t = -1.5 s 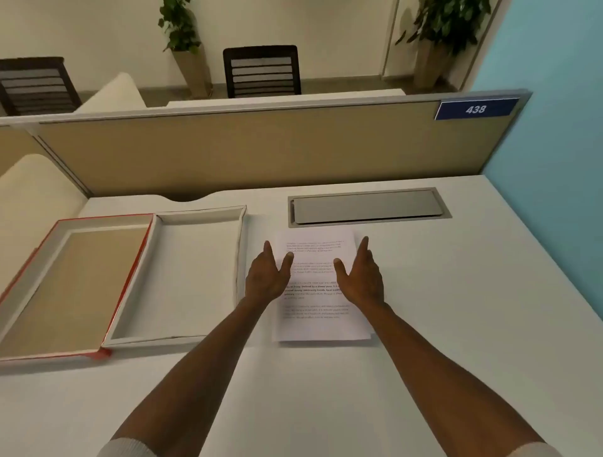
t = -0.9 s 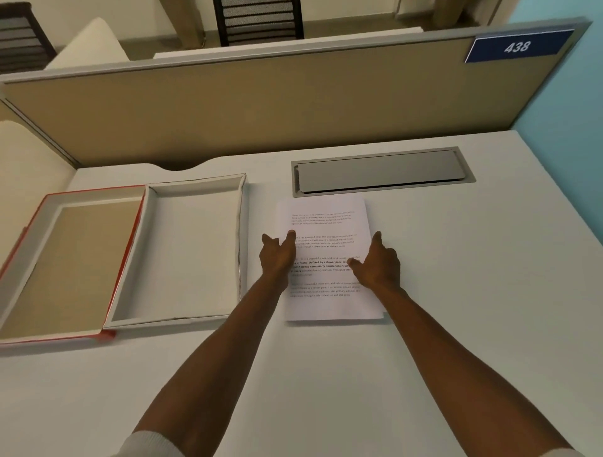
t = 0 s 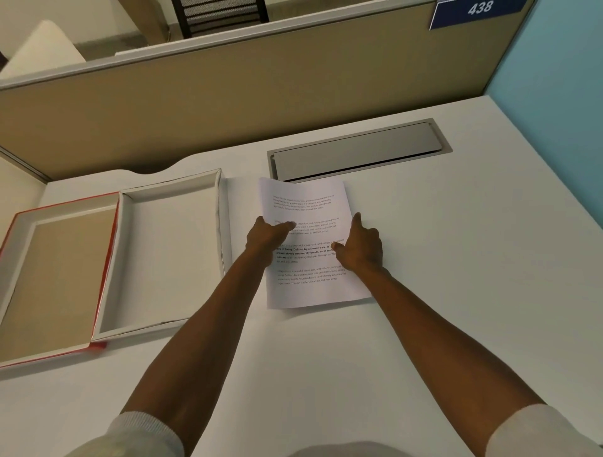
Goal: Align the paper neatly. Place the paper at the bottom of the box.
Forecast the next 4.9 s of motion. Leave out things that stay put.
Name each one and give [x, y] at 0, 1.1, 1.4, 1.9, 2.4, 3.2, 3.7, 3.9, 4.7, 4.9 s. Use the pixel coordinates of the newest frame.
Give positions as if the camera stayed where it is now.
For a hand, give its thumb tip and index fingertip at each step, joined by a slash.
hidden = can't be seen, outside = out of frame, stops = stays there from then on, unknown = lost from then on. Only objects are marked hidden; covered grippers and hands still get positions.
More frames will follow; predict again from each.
stack of printed paper: [310, 243] [312, 241] [317, 233] [316, 213] [308, 216] [309, 226] [307, 228] [307, 225] [315, 226] [315, 221]
left hand: [294, 222]/[277, 220] [284, 219]/[282, 219] [285, 218]/[286, 209] [283, 216]/[272, 192] [272, 201]/[251, 181] [236, 160]/[250, 179] [230, 159]/[253, 187] [252, 214]/[256, 188] [270, 242]/[266, 224] [269, 240]/[265, 223]
right hand: [331, 245]/[359, 214] [332, 241]/[363, 217] [347, 198]/[349, 204] [354, 198]/[360, 191] [346, 204]/[356, 183] [373, 181]/[373, 172] [379, 171]/[369, 176] [350, 230]/[365, 199] [352, 238]/[357, 223] [351, 236]/[359, 220]

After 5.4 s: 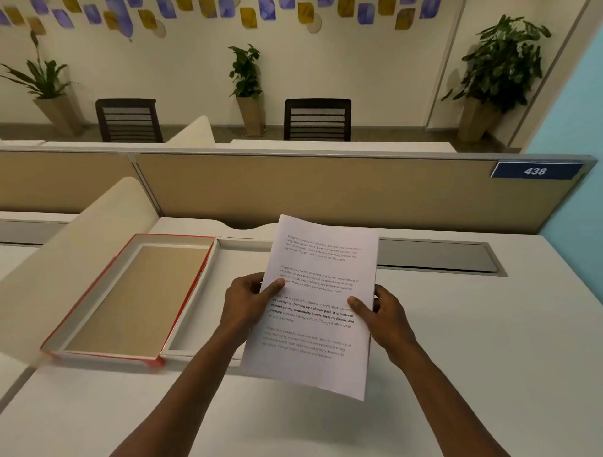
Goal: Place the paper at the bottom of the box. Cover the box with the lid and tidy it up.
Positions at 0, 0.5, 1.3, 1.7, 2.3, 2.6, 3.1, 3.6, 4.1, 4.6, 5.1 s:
stack of printed paper: [317, 303] [235, 293] [229, 288] [227, 291] [223, 293] [209, 298] stops
orange-edged box lid: [137, 297] [137, 297] [137, 297] [137, 297] [137, 297] [137, 297] [137, 297] [147, 297] [141, 292] [147, 266] [184, 264]
left hand: [279, 282]/[277, 281] [209, 293]/[211, 284] [213, 289]/[209, 279] [220, 292]/[210, 277] [220, 302]/[221, 293] [199, 312]/[199, 299] [124, 322]/[123, 310] [82, 338]/[53, 330] [49, 312]/[45, 300] [92, 284]/[67, 264] [100, 275]/[131, 277]
right hand: [346, 299]/[352, 290] [267, 285]/[277, 280] [259, 288]/[276, 281] [249, 310]/[256, 293] [240, 319]/[253, 303] [221, 333]/[234, 315] [158, 348]/[164, 323] [159, 352]/[165, 332] [151, 347]/[161, 324] [126, 240]/[133, 245] [168, 236]/[164, 237]

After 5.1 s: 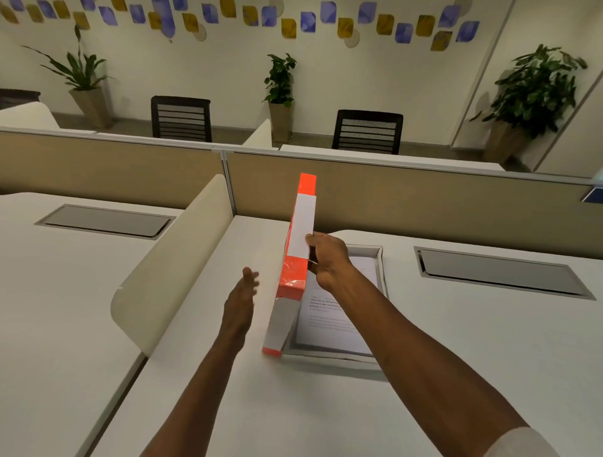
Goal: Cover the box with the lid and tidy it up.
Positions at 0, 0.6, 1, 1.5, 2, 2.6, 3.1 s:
orange-edged box lid: [293, 264] [323, 277] [335, 285] [341, 290] [343, 295] stops
left hand: [251, 269]/[259, 272] [286, 310]/[279, 318] [302, 318]/[280, 302] [312, 331]/[288, 307] [316, 340]/[294, 311] [315, 303]/[290, 285] [325, 297]/[302, 271]
right hand: [308, 236]/[304, 236] [368, 262]/[368, 268] [380, 299]/[386, 297] [389, 309]/[393, 306] [395, 322]/[393, 319] [368, 325]/[388, 304] [361, 301]/[382, 279]

